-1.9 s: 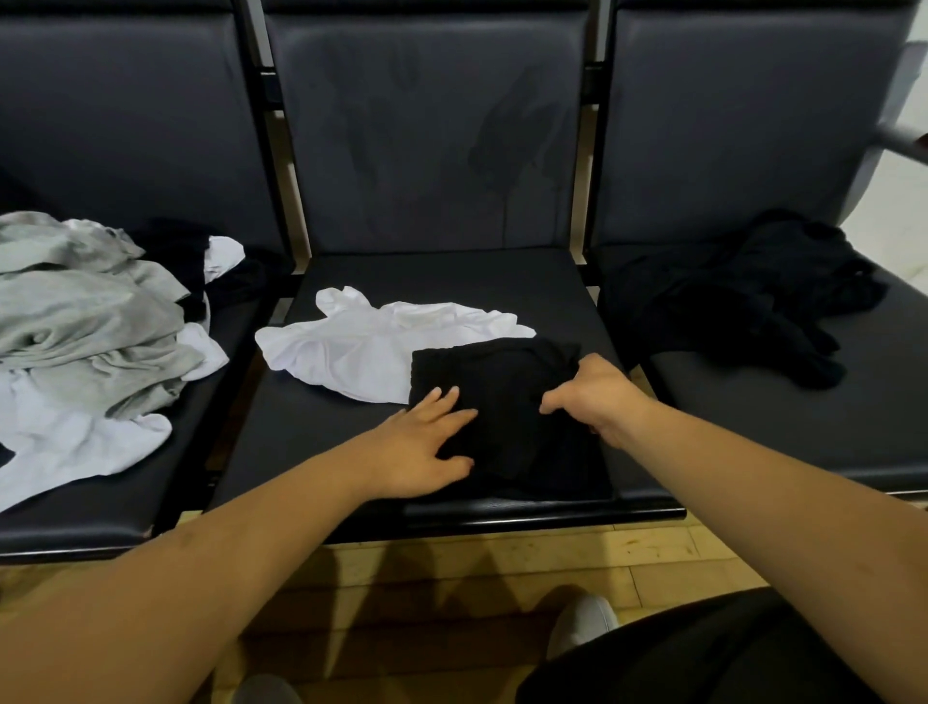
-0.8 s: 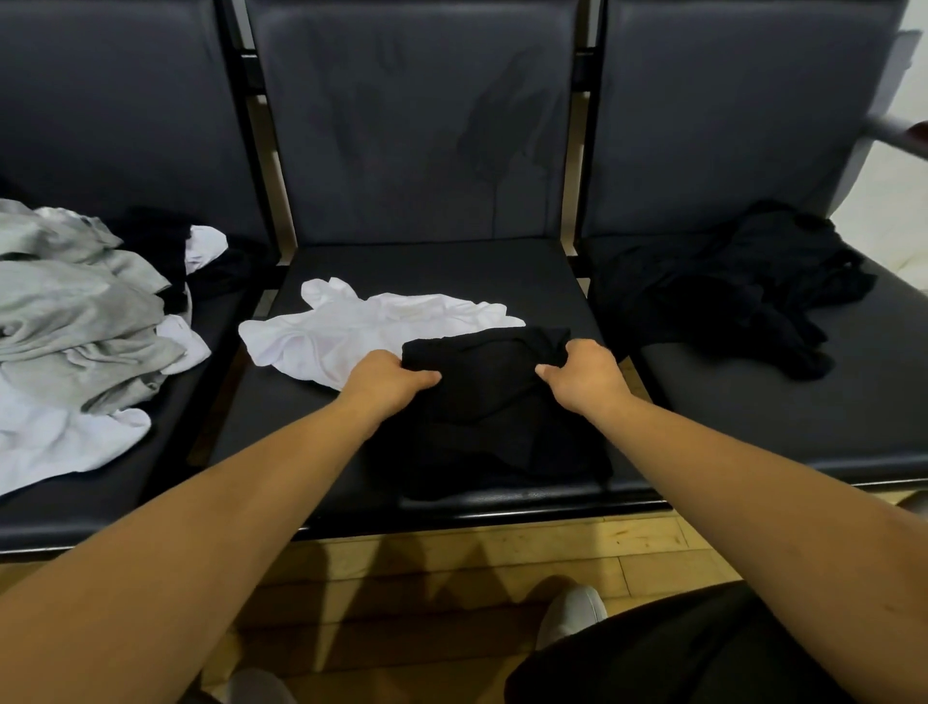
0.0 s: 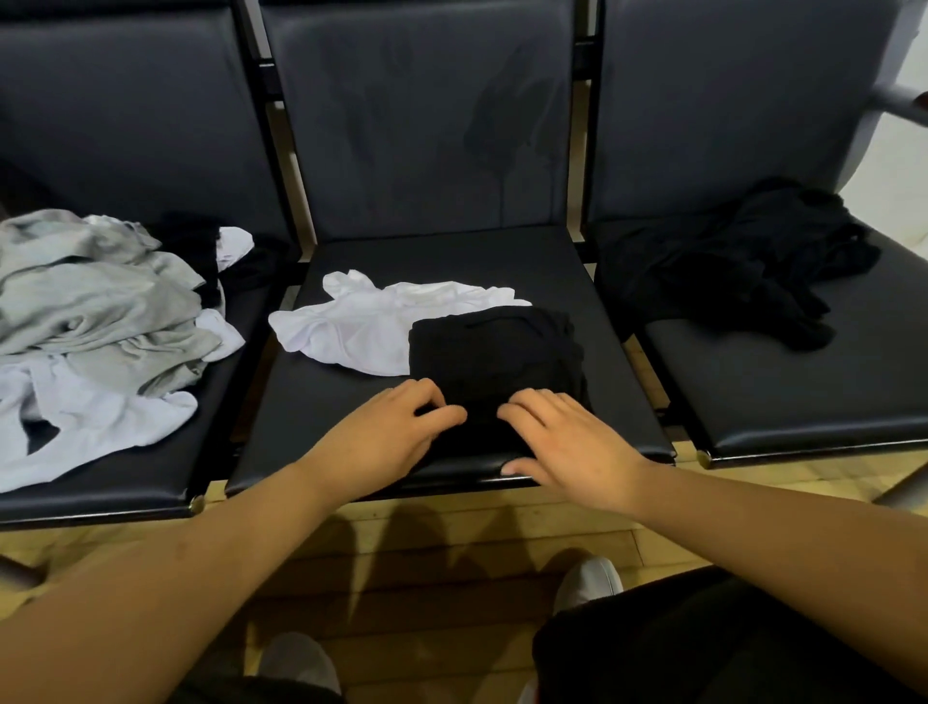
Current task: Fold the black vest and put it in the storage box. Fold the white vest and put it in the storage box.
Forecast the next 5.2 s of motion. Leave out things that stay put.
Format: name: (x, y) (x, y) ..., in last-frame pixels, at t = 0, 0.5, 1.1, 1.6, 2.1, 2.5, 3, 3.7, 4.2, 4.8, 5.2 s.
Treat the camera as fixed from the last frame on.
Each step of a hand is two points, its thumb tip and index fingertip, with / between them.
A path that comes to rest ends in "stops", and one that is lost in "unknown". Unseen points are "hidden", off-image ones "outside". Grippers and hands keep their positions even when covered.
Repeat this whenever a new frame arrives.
black vest: (496, 370) (493, 372) (489, 341) (466, 252) (457, 293) (290, 311) outside outside outside outside hidden
left hand: (436, 439)/(464, 413) (424, 469)/(426, 429) (399, 334)/(401, 332) (342, 171)/(353, 176) (295, 204)/(339, 210) (20, 189)/(153, 231) outside outside outside outside (95, 376)/(106, 382)
right hand: (504, 466)/(500, 414) (561, 434)/(531, 398) (561, 318)/(569, 319) (534, 170)/(534, 175) (466, 118)/(453, 134) (290, 186)/(283, 197) outside outside outside outside (221, 318)/(211, 333)

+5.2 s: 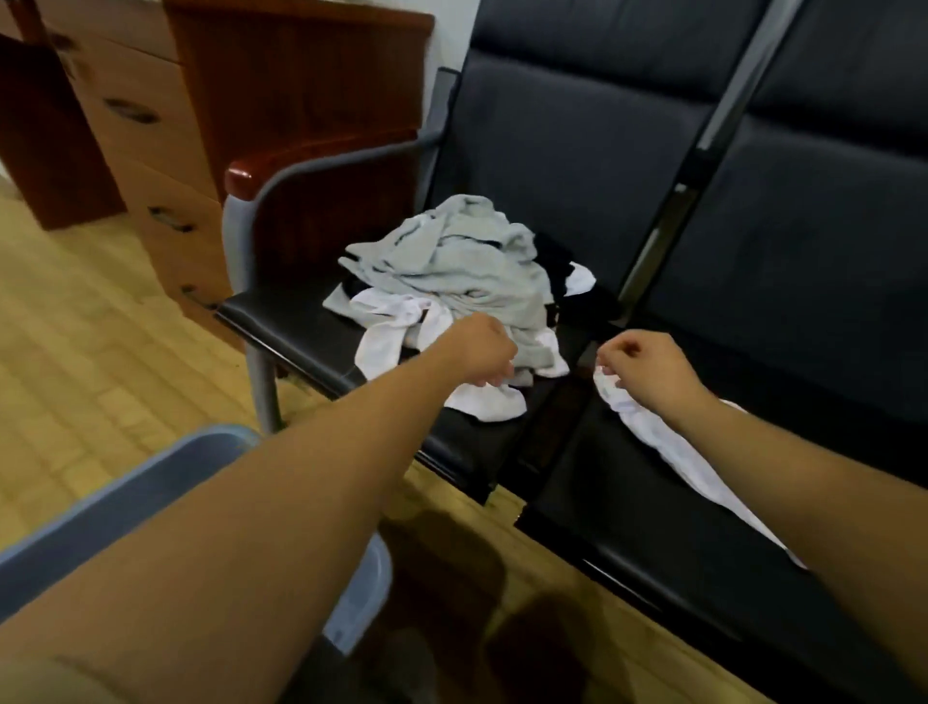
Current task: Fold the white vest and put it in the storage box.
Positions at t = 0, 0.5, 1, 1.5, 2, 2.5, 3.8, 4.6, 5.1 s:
white vest: (682, 453) (742, 459) (881, 515) outside (837, 525) (826, 503) (782, 523) (809, 532) (810, 511)
left hand: (505, 351)/(509, 360) (642, 434)/(624, 421) (777, 336)/(792, 354) (927, 411)/(908, 427) (735, 353)/(732, 367) (703, 379)/(696, 397) (656, 395)/(637, 383) (668, 361)/(662, 372) (667, 344)/(652, 345)
right hand: (608, 357)/(597, 367) (726, 459)/(737, 472) (912, 443)/(905, 489) (886, 471)/(881, 439) outside outside (880, 536)/(863, 525) outside/(905, 559) outside

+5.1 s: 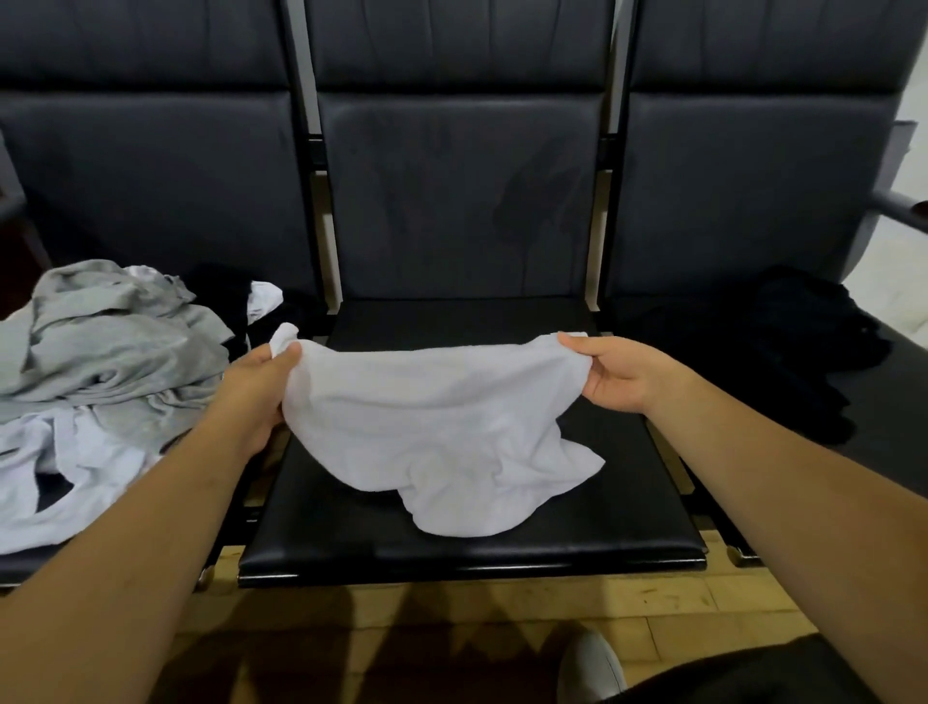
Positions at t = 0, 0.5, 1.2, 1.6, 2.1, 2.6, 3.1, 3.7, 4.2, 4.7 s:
white vest: (447, 424) (495, 234) (503, 339) (481, 346) (457, 177) (446, 398) (459, 418) (472, 449) (475, 458) (471, 475)
left hand: (298, 342)/(300, 345) (265, 67)/(279, 95) (231, 107)/(258, 125) (282, 155)/(286, 154) (237, 118)/(246, 121) (285, 468)/(282, 464) (316, 453)/(297, 438) (425, 501)/(372, 440) (398, 383)/(380, 356) (390, 342)/(383, 315)
right hand: (557, 339)/(544, 343) (709, 61)/(685, 78) (758, 110)/(748, 126) (644, 152)/(645, 162) (680, 125)/(674, 125) (603, 428)/(604, 434) (613, 432)/(628, 423) (537, 477)/(563, 440) (545, 364)/(547, 344) (544, 339)/(545, 321)

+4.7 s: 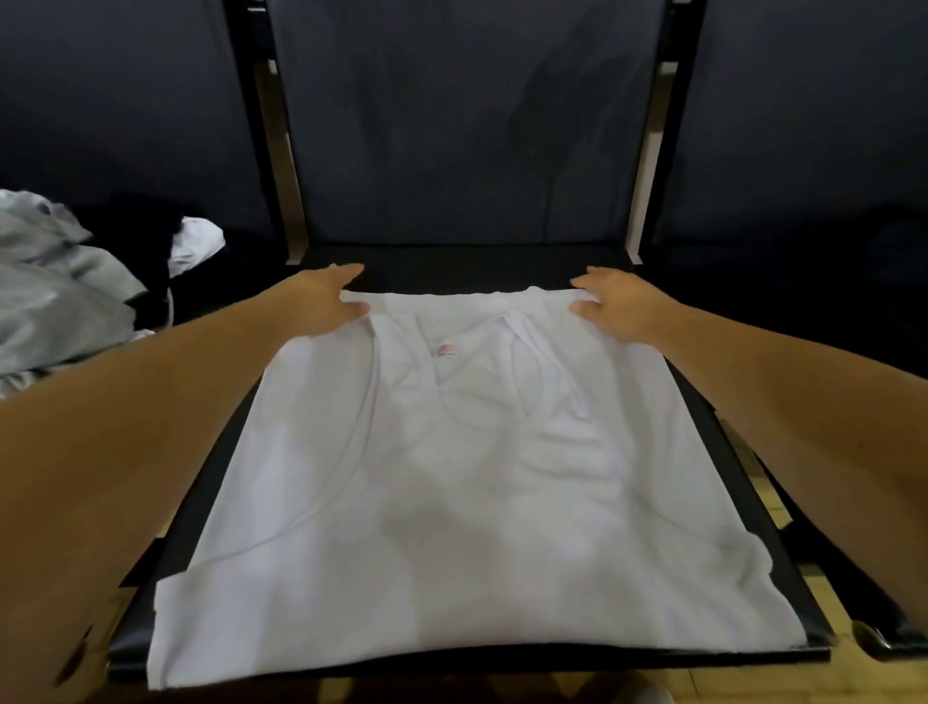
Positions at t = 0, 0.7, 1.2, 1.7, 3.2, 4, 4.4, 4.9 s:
white vest: (471, 479) (473, 407) (472, 415) (474, 407) (469, 428) (451, 425) (424, 428) (490, 444)
left hand: (364, 303)/(357, 265) (345, 225)/(321, 216) (283, 344)/(264, 358) (198, 501)/(222, 490) (323, 437)/(238, 425) (262, 489)/(255, 487) (307, 373)/(311, 378) (482, 378)/(461, 375)
right hand: (573, 301)/(575, 276) (608, 233)/(621, 219) (691, 350)/(715, 351) (755, 464)/(717, 456) (501, 487)/(534, 483) (442, 517)/(478, 432) (381, 515)/(409, 453) (545, 460)/(551, 452)

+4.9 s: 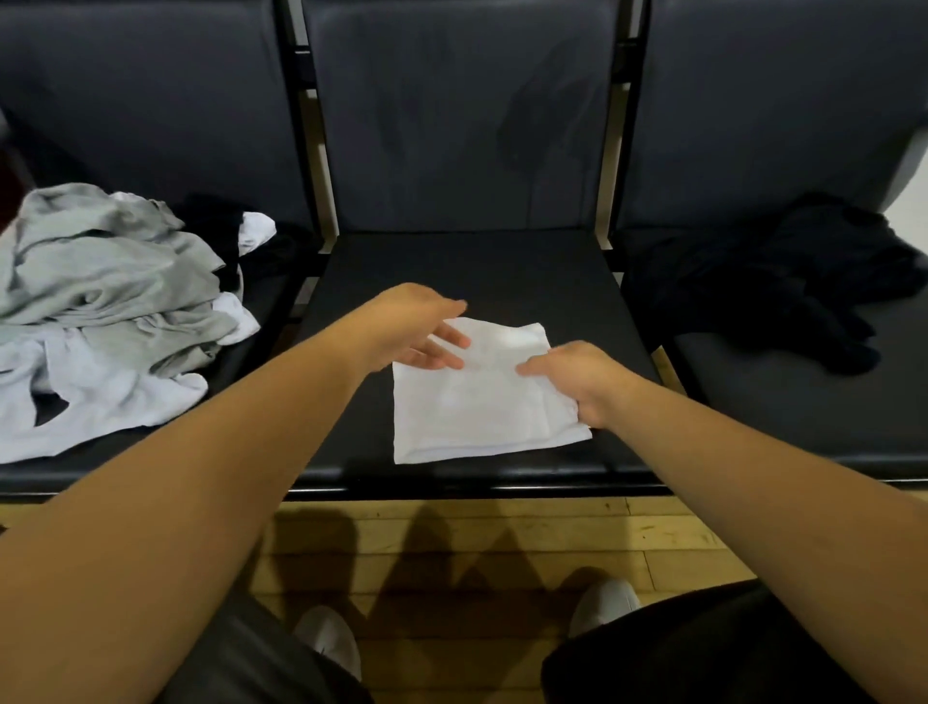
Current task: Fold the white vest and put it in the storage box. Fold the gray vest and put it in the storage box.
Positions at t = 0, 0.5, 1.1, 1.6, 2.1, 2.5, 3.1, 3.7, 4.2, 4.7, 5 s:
white vest: (486, 395) (481, 390) (344, 323) outside outside outside outside outside outside hidden hidden
gray vest: (102, 261) (102, 261) (102, 261) (102, 261) (102, 261) (102, 261) (102, 261) (78, 273) (144, 246) (291, 293) (430, 345)
left hand: (467, 302)/(456, 308) (440, 350)/(412, 355) (260, 281)/(279, 289) outside outside outside outside (33, 354)/(36, 364) outside (204, 183)/(211, 175) (332, 219)/(329, 242)
right hand: (514, 366)/(521, 367) (539, 358)/(559, 370) (393, 280)/(395, 299) outside outside outside outside (75, 256)/(85, 259) (59, 174)/(42, 180) (219, 218)/(230, 198) (366, 254)/(431, 251)

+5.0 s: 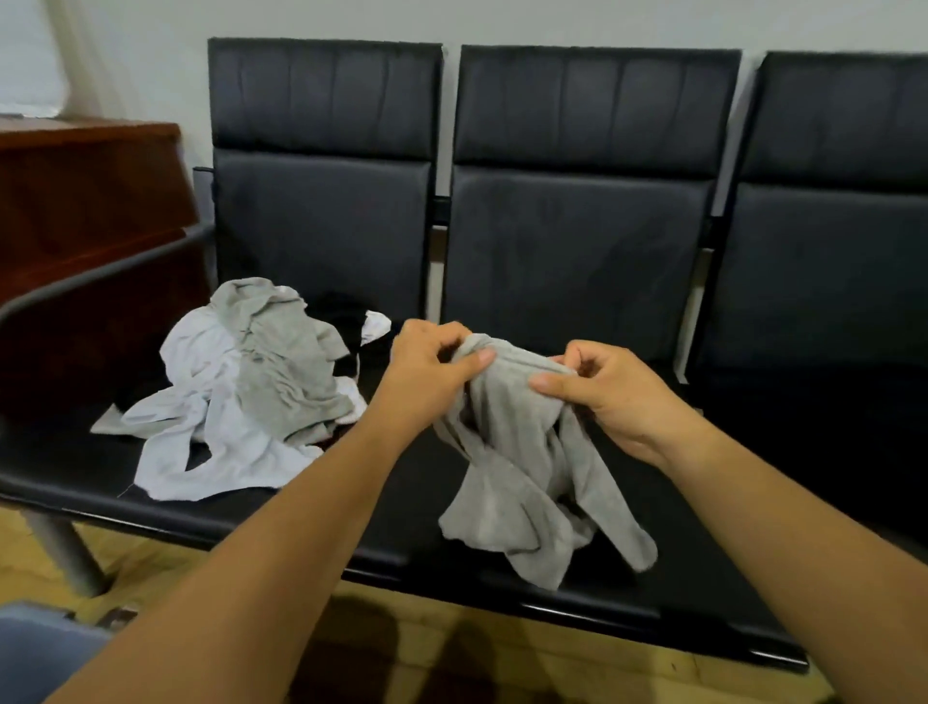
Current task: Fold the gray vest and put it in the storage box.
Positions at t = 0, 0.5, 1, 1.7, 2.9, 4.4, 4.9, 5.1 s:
gray vest: (529, 457) (551, 459) (521, 464) (554, 472) (521, 462) (536, 439) (539, 439) (534, 453)
left hand: (490, 350)/(482, 366) (516, 449)/(495, 446) (523, 382)/(536, 387) (540, 383)/(533, 401) (478, 352)/(508, 374) (428, 358)/(449, 345) (420, 327)/(442, 346) (420, 350)/(427, 344)
right hand: (526, 387)/(571, 389) (590, 356)/(588, 369) (519, 418)/(512, 411) (533, 403)/(530, 392) (505, 414)/(493, 408) (650, 376)/(630, 372) (667, 364)/(643, 363) (645, 387)/(631, 385)

